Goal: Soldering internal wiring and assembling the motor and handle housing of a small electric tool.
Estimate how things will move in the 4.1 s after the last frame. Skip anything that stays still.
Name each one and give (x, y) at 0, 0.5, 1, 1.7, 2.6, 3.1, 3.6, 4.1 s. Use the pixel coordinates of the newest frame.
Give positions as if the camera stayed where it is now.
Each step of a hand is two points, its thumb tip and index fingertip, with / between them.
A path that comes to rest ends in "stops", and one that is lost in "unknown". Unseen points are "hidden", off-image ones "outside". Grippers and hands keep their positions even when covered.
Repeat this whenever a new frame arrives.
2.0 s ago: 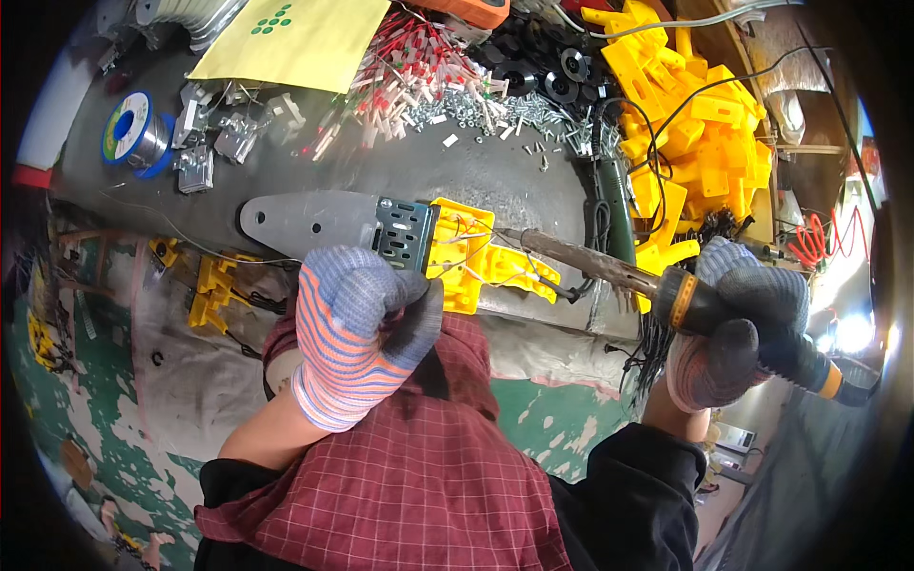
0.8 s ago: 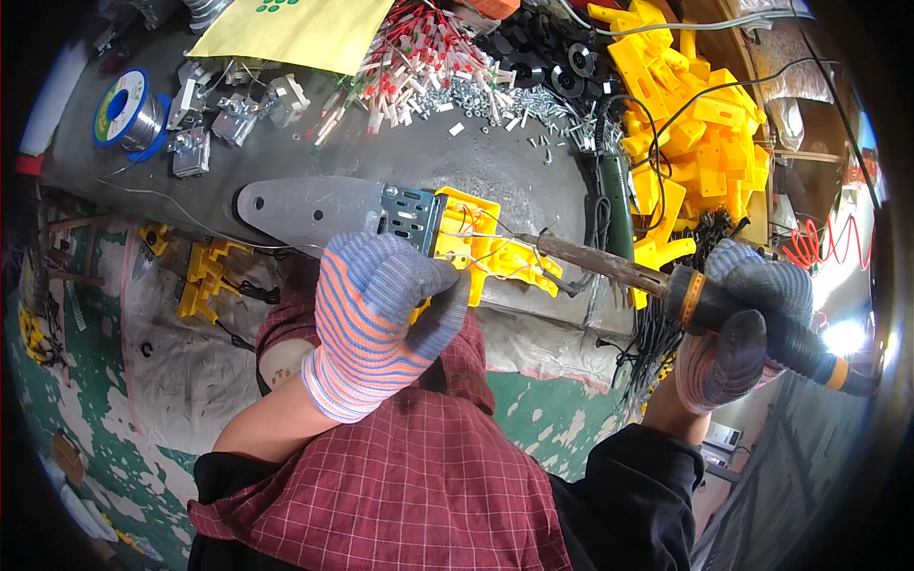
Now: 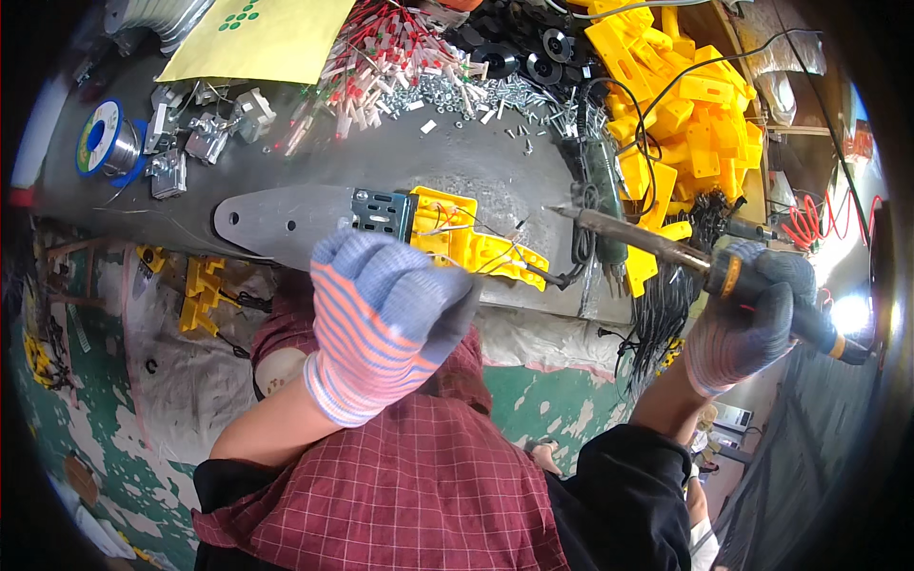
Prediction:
soldering iron with black and orange handle: (733, 276) (700, 263) (704, 258) (703, 253) (646, 334) (625, 338) (622, 347) (620, 350)
thin strand of solder wire: (236, 251) (242, 237) (247, 230) (251, 222) (227, 280) stops
left hand: (454, 294)/(461, 285) (469, 263)/(474, 256) (479, 260)/(481, 245) (478, 242)/(487, 236) (424, 320)/(427, 315) (424, 322)/(428, 312) (427, 325)/(430, 314) (427, 325)/(435, 315)
right hand: (778, 293)/(769, 264) (740, 277)/(741, 249) (746, 275)/(744, 247) (744, 271)/(737, 246) (674, 334)/(692, 291) (662, 337)/(679, 296) (655, 342)/(677, 300) (657, 357)/(677, 304)

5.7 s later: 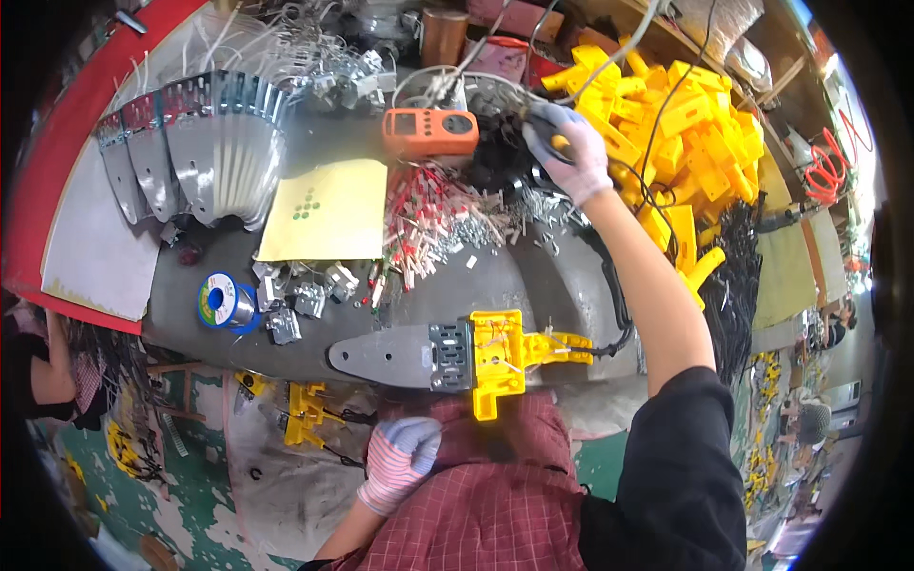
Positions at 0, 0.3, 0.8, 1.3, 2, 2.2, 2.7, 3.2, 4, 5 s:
soldering iron with black and orange handle: (554, 138) (509, 154) stops
yellow tool housing with grey metal plate: (473, 355) (473, 355) (487, 347) (486, 346) (488, 345) (489, 345) (489, 344) (488, 344) (489, 344) (480, 329)
left hand: (436, 439)/(434, 430) (481, 424)/(483, 409) (493, 363)/(494, 352) (494, 357)/(493, 347) (489, 359)/(496, 347) (492, 362)/(499, 348) (501, 366)/(501, 350) (503, 367)/(505, 352) (489, 370)/(506, 345) (497, 343)/(496, 332)
right hand: (543, 119)/(537, 107) (578, 239)/(581, 220) (553, 350)/(556, 341) (523, 359)/(524, 347) (539, 360)/(541, 352) (532, 362)/(533, 351) (535, 367)/(538, 353) (538, 368)/(543, 359) (539, 367)/(541, 355) (583, 339)/(584, 316)

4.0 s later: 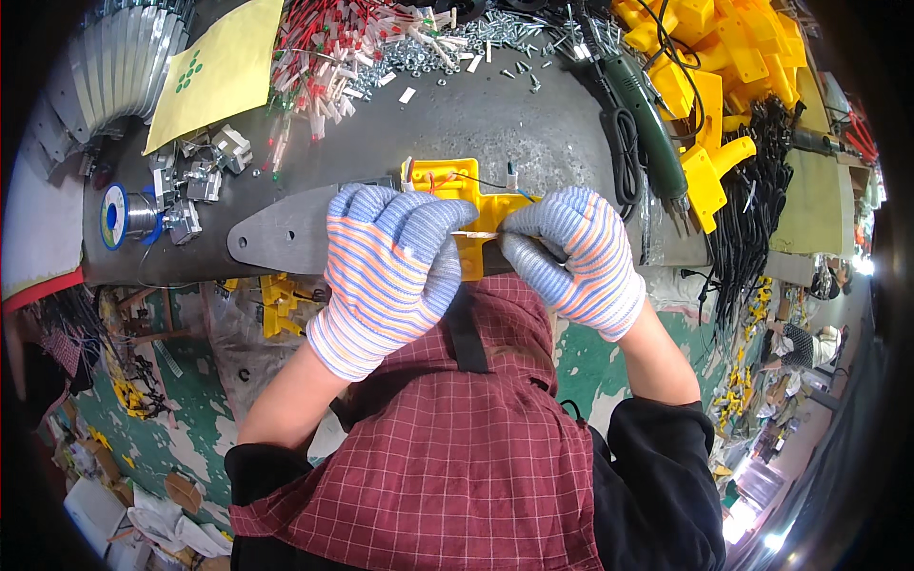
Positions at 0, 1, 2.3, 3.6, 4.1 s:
yellow tool housing with grey metal plate: (436, 211) (420, 195) (395, 219) (366, 212) (371, 213)
yellow paper sheet with green dots: (216, 76) (216, 76) (216, 76) (222, 62) (168, 2)
left hand: (438, 249)/(460, 213) (449, 210)/(444, 194) (373, 279)/(340, 200) (261, 152)/(243, 114) (136, 62)/(157, 32)
right hand: (509, 249)/(513, 231) (576, 213)/(579, 181) (570, 204)/(571, 179) (482, 258)/(463, 236) (505, 257)/(485, 224)

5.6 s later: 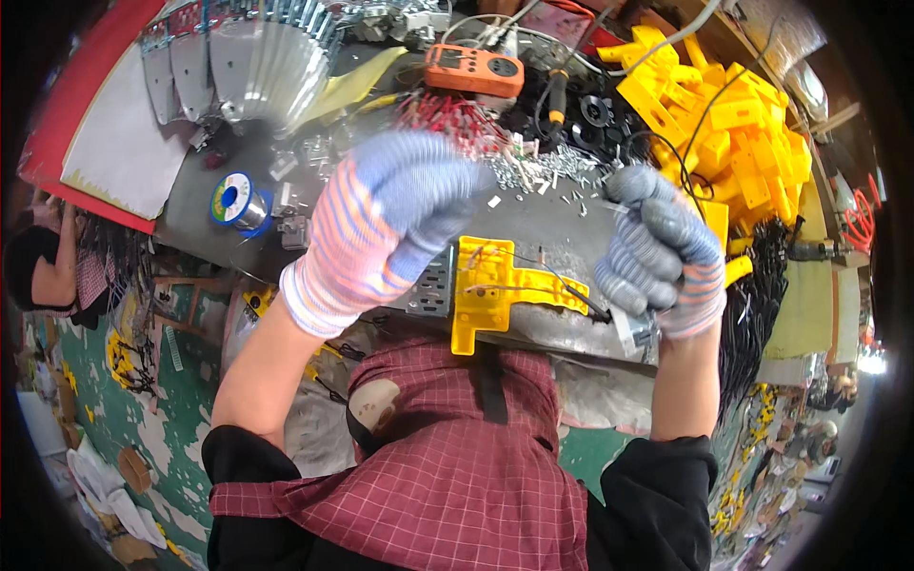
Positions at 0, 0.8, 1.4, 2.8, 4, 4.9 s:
yellow tool housing with grey metal plate: (460, 285) (460, 285) (457, 279) (468, 266) (471, 266) (476, 268)
small metal thermostat switch: (633, 328) hidden hidden hidden hidden (522, 326)
left hand: (465, 214)/(485, 167) (428, 379)/(442, 362) (420, 321)/(410, 248) (449, 317)/(466, 294) (444, 306)/(469, 275) (474, 318)/(478, 268)
right hand: (661, 212)/(600, 190) (555, 409)/(540, 394) (565, 338)/(553, 331) (504, 305)/(506, 281) (477, 362)/(480, 302) (502, 352)/(519, 290)

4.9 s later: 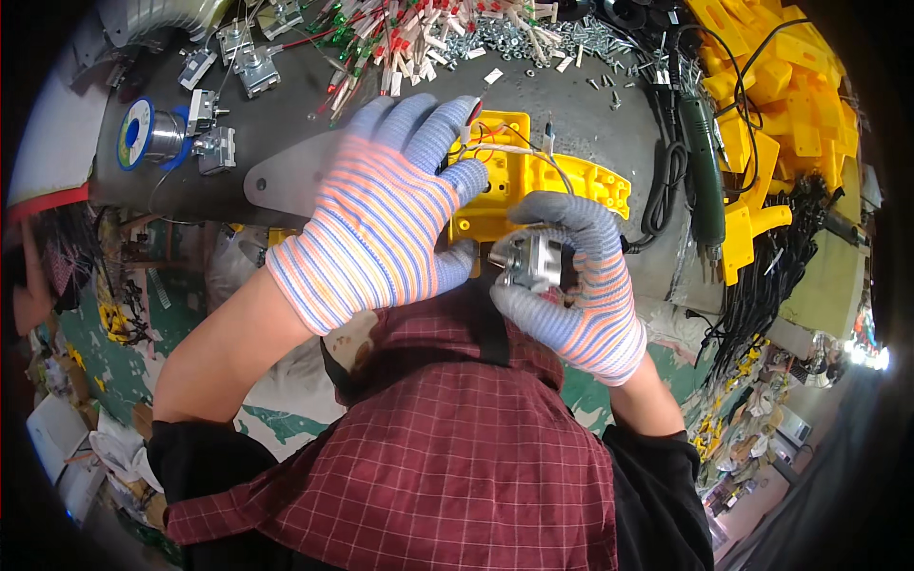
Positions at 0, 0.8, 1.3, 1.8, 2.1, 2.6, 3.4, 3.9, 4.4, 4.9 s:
yellow tool housing with grey metal plate: (464, 174) (465, 170) (462, 171) (496, 196) (530, 175) (537, 161) stops
small metal thermostat switch: (530, 261) (514, 199) (514, 200) (536, 241) (560, 231) (558, 232) (559, 217) (568, 221) (551, 220) (534, 222)
left hand: (463, 242)/(468, 172) (460, 242)/(463, 160) (452, 237)/(464, 157) (409, 226)/(475, 131) (435, 158)/(524, 98) (454, 137)/(544, 104) (537, 263)/(548, 187) (543, 245)/(552, 204) (535, 243)/(541, 204) (526, 243)/(522, 201)
right hand: (501, 295)/(528, 209) (517, 243)/(525, 171) (528, 222)/(506, 173) (565, 254)/(529, 215) (580, 252)/(557, 209) (570, 250)/(554, 218) (586, 276)/(573, 215) (593, 310)/(628, 303) (556, 259)/(593, 225) (560, 255)/(588, 238)

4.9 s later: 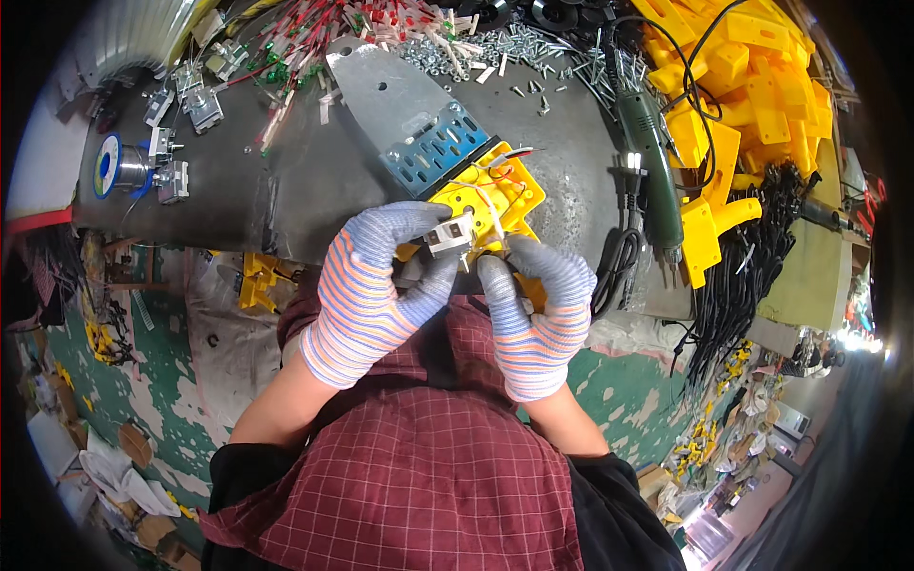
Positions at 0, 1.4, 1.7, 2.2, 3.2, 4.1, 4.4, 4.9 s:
left hand: (449, 257)/(436, 215) (416, 289)/(401, 249) (372, 341)/(367, 322) (441, 258)/(464, 203) (419, 262)/(449, 212) (406, 257)/(446, 235) (429, 264)/(479, 214) (451, 286)/(474, 221)
right hand: (485, 268)/(512, 249) (533, 272)/(544, 258) (520, 279)/(531, 264) (477, 283)/(497, 264) (477, 274)/(496, 250) (483, 259)/(494, 243) (498, 286)/(505, 263) (496, 274)/(505, 257)

